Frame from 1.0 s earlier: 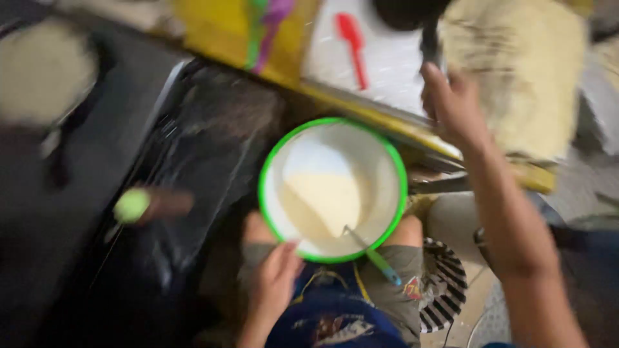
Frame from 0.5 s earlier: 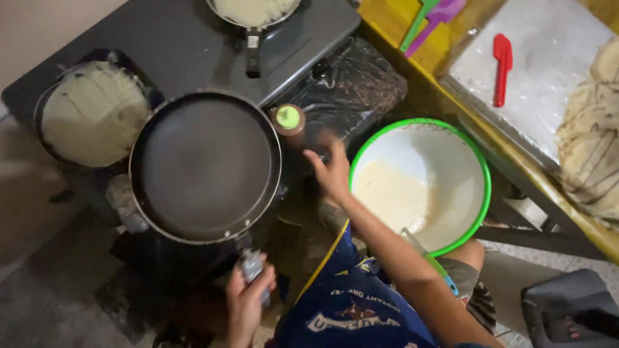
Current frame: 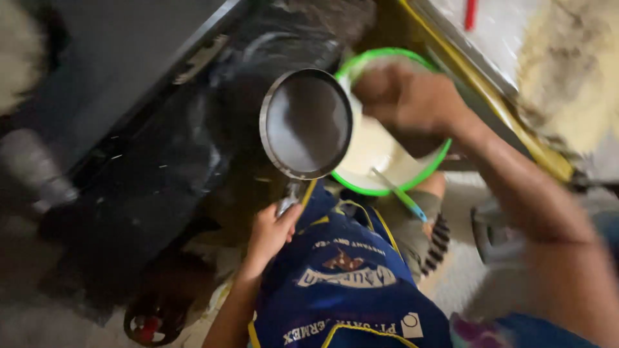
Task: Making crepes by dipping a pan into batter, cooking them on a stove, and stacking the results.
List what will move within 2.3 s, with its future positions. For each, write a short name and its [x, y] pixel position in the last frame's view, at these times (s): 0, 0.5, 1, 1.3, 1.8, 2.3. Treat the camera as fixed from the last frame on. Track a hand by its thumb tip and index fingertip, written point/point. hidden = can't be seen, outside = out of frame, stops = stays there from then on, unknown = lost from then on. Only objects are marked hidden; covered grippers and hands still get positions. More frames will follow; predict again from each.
black frying pan: [306, 125] [398, 154] [338, 112] [96, 109] [320, 109] [364, 120]
chocolate squeeze bottle with green cap: [395, 104] [457, 188] [429, 160] [262, 63] [248, 57] [248, 57]
ladle with green and blue handle: [399, 193] [399, 193] [399, 193] [397, 192] [395, 190] [429, 174]
left hand: [299, 207]/[292, 221] [362, 213]/[349, 224] [313, 196]/[310, 213] [215, 223]/[222, 232] [304, 216]/[295, 229] [319, 172]/[298, 177]
right hand: [366, 112]/[386, 87] [437, 193]/[457, 176] [403, 163]/[421, 128] [250, 90]/[271, 43] [408, 198]/[409, 198] [461, 199]/[462, 192]

